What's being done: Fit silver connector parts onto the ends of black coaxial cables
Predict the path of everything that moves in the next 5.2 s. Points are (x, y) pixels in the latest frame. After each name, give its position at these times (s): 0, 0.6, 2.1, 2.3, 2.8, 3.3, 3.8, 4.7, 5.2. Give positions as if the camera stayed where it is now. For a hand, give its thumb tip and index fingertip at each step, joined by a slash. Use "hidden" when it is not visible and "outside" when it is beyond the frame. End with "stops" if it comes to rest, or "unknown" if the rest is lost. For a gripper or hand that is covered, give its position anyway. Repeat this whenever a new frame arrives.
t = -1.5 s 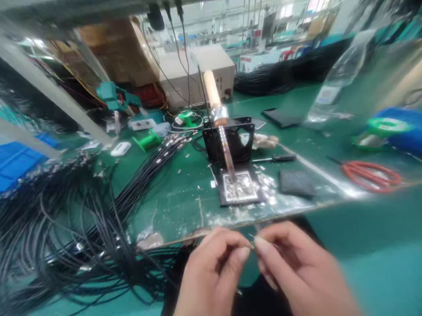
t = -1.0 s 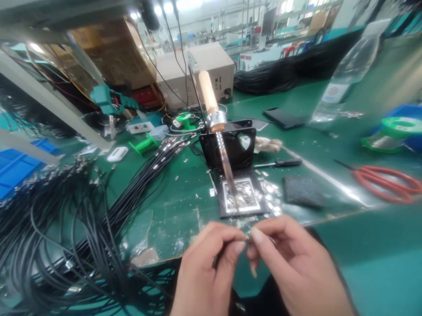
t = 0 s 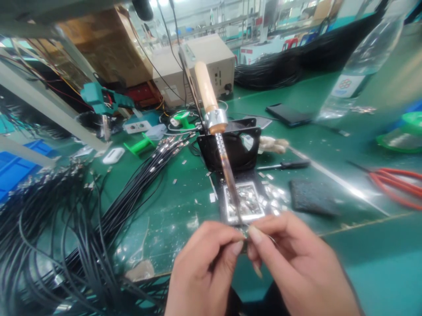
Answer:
black cable with silver connector: (245, 235) (244, 231) (244, 232) (243, 232) (251, 254) (262, 293) (266, 313) outside outside
left hand: (236, 242)/(247, 245) (235, 237)/(245, 243) (236, 237)/(244, 246) (236, 235)/(246, 242) (240, 259)/(251, 268) (263, 308)/(255, 301) outside outside outside
right hand: (249, 232)/(252, 244) (248, 226)/(250, 235) (247, 222)/(249, 232) (246, 223)/(249, 233) (260, 251)/(261, 261) (277, 294)/(282, 305) outside outside outside

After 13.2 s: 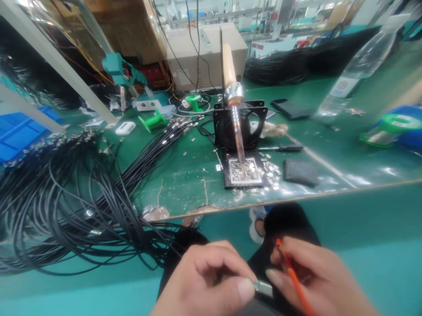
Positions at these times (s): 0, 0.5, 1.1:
black cable with silver connector: (262, 287) (259, 287) (262, 277)
red-handled scissors: (292, 276) (275, 277) (304, 280)
left hand: (259, 279)/(262, 287) (263, 295)/(262, 299) (261, 276)/(263, 286)
right hand: (265, 271)/(282, 281) (261, 277)/(283, 289) (267, 281)/(264, 285)

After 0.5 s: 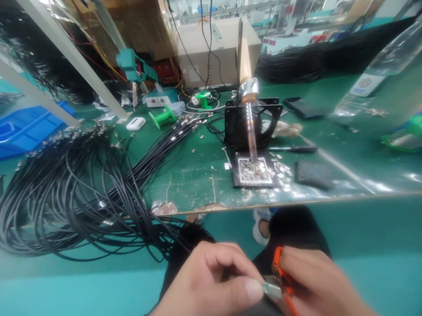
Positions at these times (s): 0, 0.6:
black cable with silver connector: (270, 289) (271, 279)
red-handled scissors: (283, 279) (316, 286)
left hand: (274, 297)/(273, 301) (271, 278)/(272, 287)
right hand: (268, 279)/(291, 292) (276, 283)/(273, 286)

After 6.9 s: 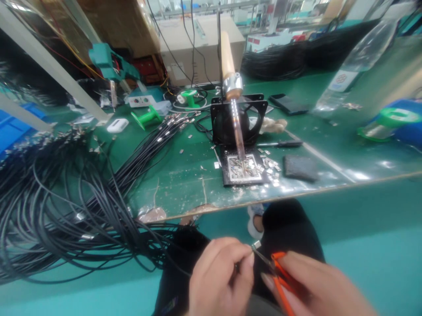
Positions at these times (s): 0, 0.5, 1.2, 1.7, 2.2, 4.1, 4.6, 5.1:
black cable with silver connector: (256, 246) (256, 245) (256, 245) (255, 246) (255, 246) (255, 249) (254, 256) (271, 264)
red-handled scissors: hidden hidden (280, 276) (280, 278) (280, 279) hidden hidden (361, 162)
left hand: (241, 255)/(251, 258) (242, 255)/(251, 258) (244, 252)/(251, 256) (243, 256)/(252, 260) (242, 256)/(252, 260) (248, 252)/(246, 264) (249, 259)/(245, 267) (257, 274)/(258, 271)

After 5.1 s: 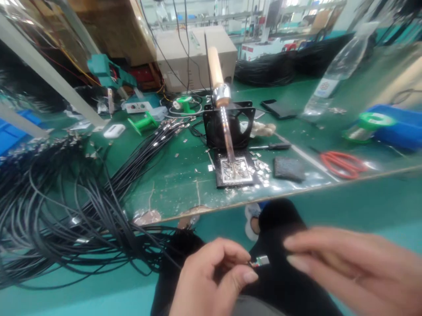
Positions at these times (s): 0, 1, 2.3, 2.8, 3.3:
black cable with silver connector: (260, 262) (257, 270) (250, 259) (252, 256) (251, 254)
left hand: (248, 271)/(249, 269) (247, 274)/(252, 279) (245, 261)/(242, 263) (250, 256)/(246, 265) (250, 252)/(241, 266)

